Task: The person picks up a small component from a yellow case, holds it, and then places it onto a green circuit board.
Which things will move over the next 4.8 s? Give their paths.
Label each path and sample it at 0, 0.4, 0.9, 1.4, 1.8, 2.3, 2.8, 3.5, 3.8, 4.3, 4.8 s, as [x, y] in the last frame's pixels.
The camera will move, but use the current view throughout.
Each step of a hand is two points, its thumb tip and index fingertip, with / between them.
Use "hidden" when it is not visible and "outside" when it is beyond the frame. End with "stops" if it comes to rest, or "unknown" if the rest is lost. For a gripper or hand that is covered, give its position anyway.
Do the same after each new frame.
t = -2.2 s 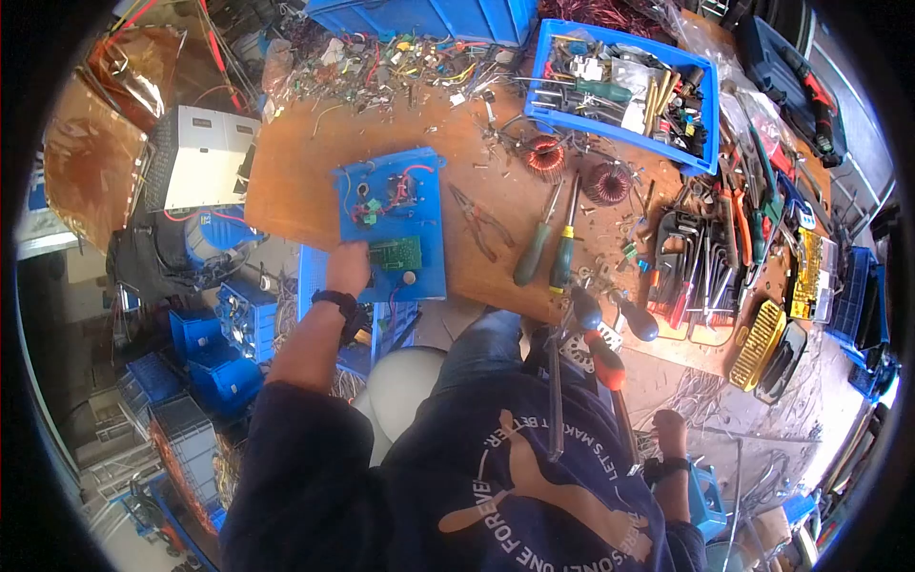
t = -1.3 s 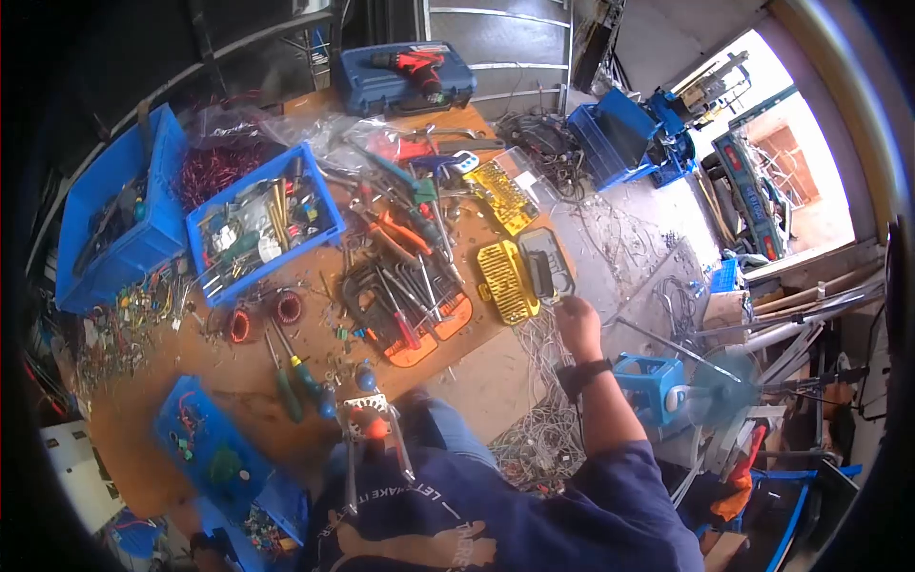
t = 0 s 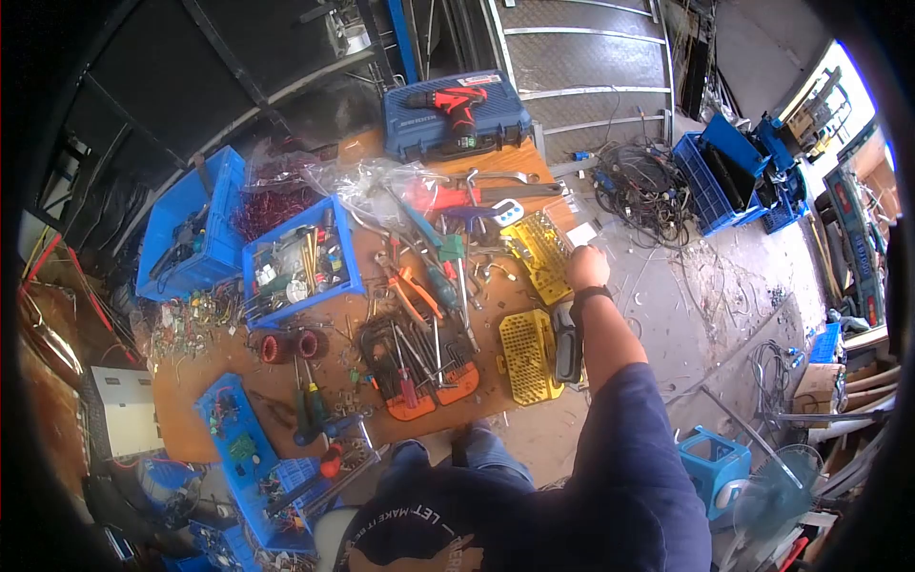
small metal socket: hidden hidden [598, 312] [459, 424] [318, 533] [223, 526] [231, 471] [229, 456] [229, 456] [228, 454] hidden
left hand: outside [306, 564]/[299, 561] [248, 508]/[252, 510] [232, 524]/[214, 510] [321, 545]/[307, 525] [231, 534]/[224, 525] [228, 473]/[227, 473] [229, 455]/[227, 455] stops
right hand: [576, 257]/[575, 258] [578, 254]/[579, 255] [613, 320]/[599, 305] [488, 427]/[459, 407] [332, 533]/[313, 527] [339, 495]/[319, 487] [408, 421]/[397, 394] [408, 436]/[405, 419] [408, 443]/[403, 423] [416, 441]/[408, 423] [419, 441]/[412, 422]

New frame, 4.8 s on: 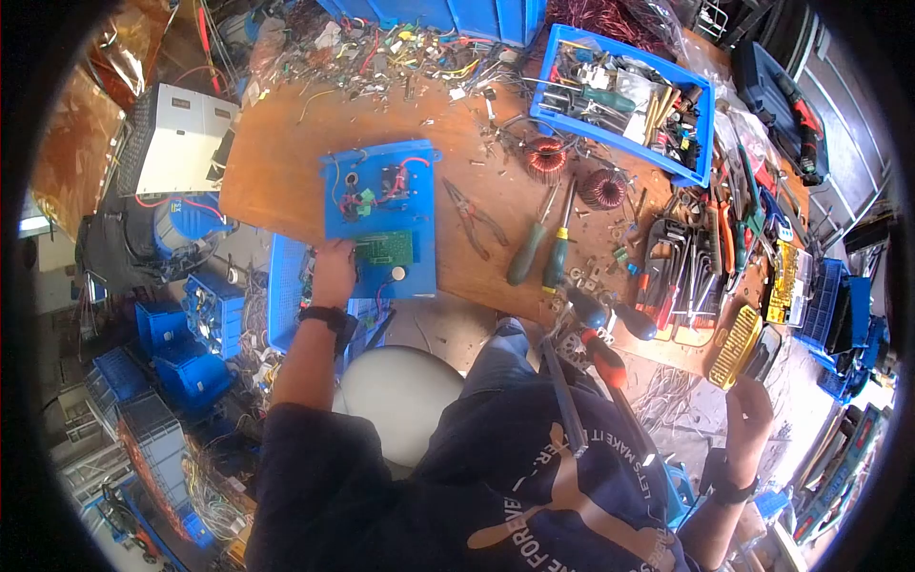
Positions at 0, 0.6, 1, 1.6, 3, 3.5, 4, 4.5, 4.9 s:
small metal socket: hidden hidden hidden [346, 254] [391, 253] [342, 238] [339, 242] [348, 258] hidden
left hand: [350, 254]/[352, 247] [355, 249]/[348, 250] [353, 255]/[345, 250] [346, 253]/[341, 247] [400, 265]/[390, 248] [328, 246]/[346, 240] [321, 246]/[336, 233] [346, 249]/[347, 249] [345, 250]/[343, 244]
right hand: [734, 400]/[739, 379] [731, 398]/[736, 379] [730, 398]/[734, 380] [725, 395]/[731, 377] [726, 398]/[730, 382] [718, 399]/[723, 381] [716, 400]/[719, 383] stops

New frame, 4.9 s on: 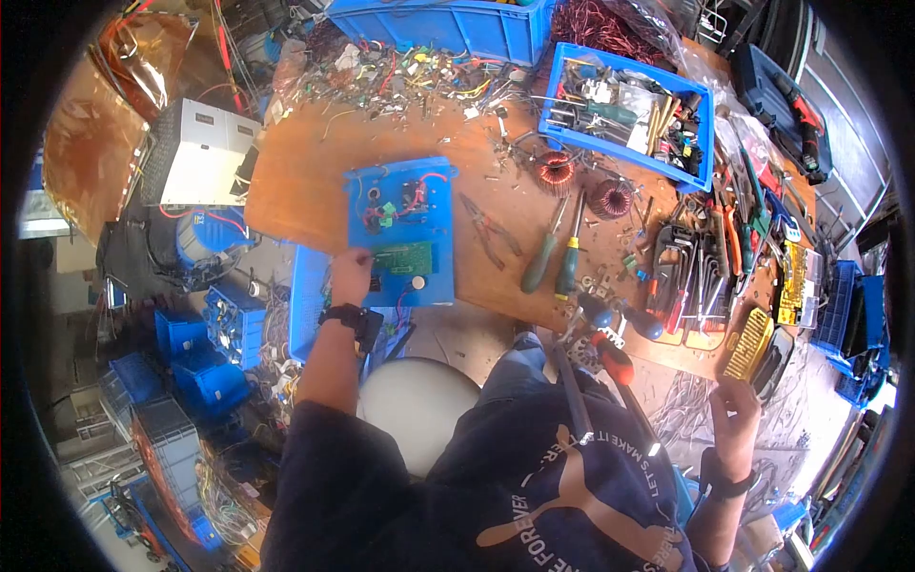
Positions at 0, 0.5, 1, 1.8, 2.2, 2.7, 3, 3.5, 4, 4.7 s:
small metal socket: hidden hidden hidden hidden hidden hidden [849, 414] [817, 321] hidden hidden
left hand: [368, 260]/[366, 255] [372, 261]/[371, 258] [372, 261]/[372, 259] [388, 203]/[389, 189] [788, 406]/[796, 399] [844, 412]/[841, 402] [847, 404]/[841, 399] [776, 436]/[771, 417] [689, 478]/[678, 469] [656, 468]/[651, 463]
right hand: [719, 397]/[722, 382] [717, 398]/[720, 382] [712, 402]/[716, 383] [738, 387]/[751, 364] [820, 458]/[850, 440] unknown

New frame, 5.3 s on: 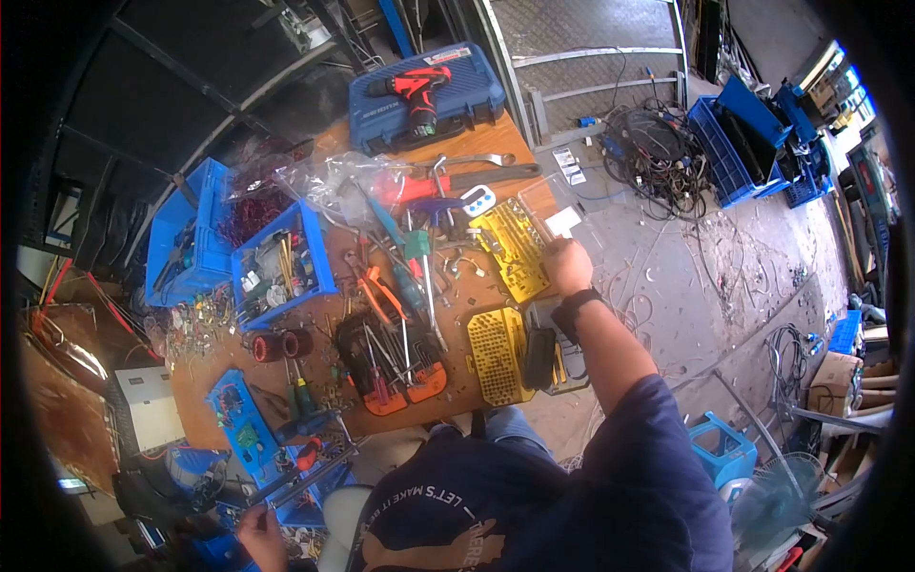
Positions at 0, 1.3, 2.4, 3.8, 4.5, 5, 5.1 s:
left hand: [270, 512]/[263, 508] [317, 536]/[315, 540] [363, 547]/[365, 555] [364, 541]/[362, 540] stops

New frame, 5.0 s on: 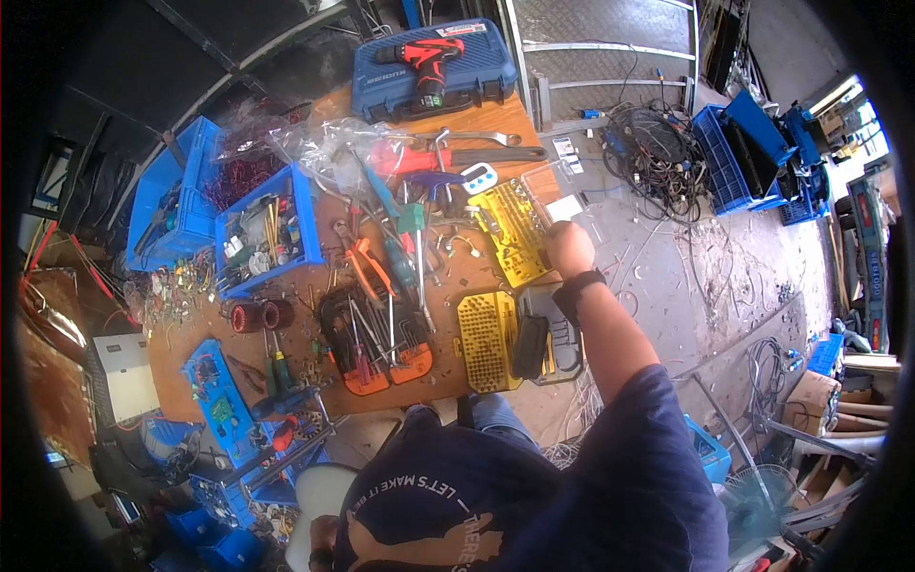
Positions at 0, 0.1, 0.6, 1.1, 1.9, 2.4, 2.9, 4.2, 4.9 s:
small metal socket: hidden hidden hidden hidden [520, 328] [290, 524] [177, 499] [209, 417] [209, 417]
left hand: [341, 523]/[337, 525] [343, 523]/[339, 526] [343, 524]/[337, 527] [341, 526]/[340, 529] [325, 499]/[316, 480] [289, 542]/[252, 530] [185, 505]/[177, 498] [208, 421]/[209, 418] [214, 419]/[213, 420]
right hand: [550, 238]/[551, 239] [549, 237]/[550, 237] [547, 228]/[550, 232] [549, 229]/[555, 230] [535, 328]/[512, 316] [307, 509]/[297, 496] [237, 481]/[244, 462] [305, 465]/[310, 455] [318, 470]/[320, 459]

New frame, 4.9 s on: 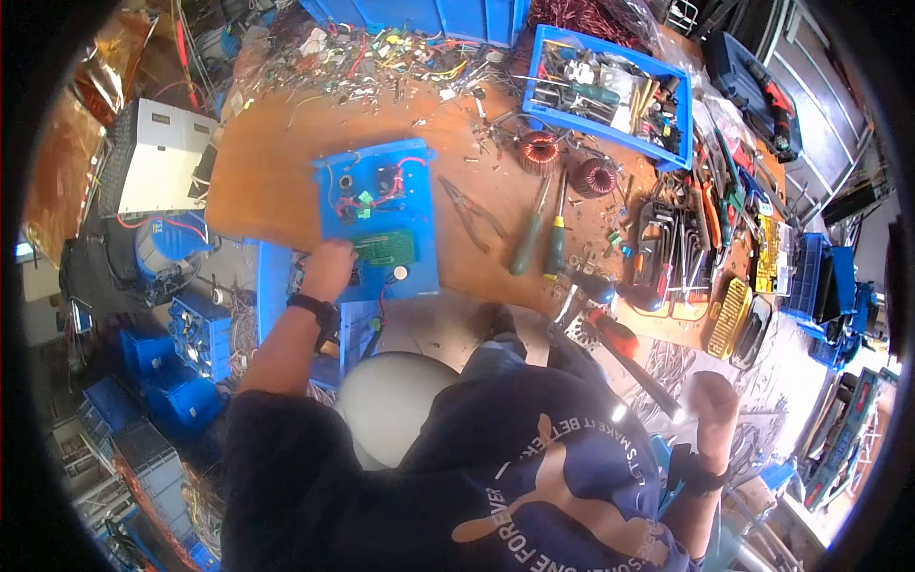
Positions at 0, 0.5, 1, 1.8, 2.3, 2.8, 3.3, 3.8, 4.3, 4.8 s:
left hand: [353, 256]/[348, 257] [355, 257]/[348, 252] [356, 252]/[347, 253] [313, 243]/[310, 242] [324, 257]/[321, 252] [345, 253]/[338, 251] [347, 255]/[343, 251] [353, 256]/[348, 253] stops
right hand: [695, 391]/[697, 379] [690, 392]/[691, 381] [690, 396]/[692, 384] [711, 400]/[716, 387] [734, 378]/[735, 368] [709, 384]/[709, 377] [696, 387]/[697, 378] [692, 393]/[694, 386] [685, 394]/[687, 385] [685, 398]/[686, 389]

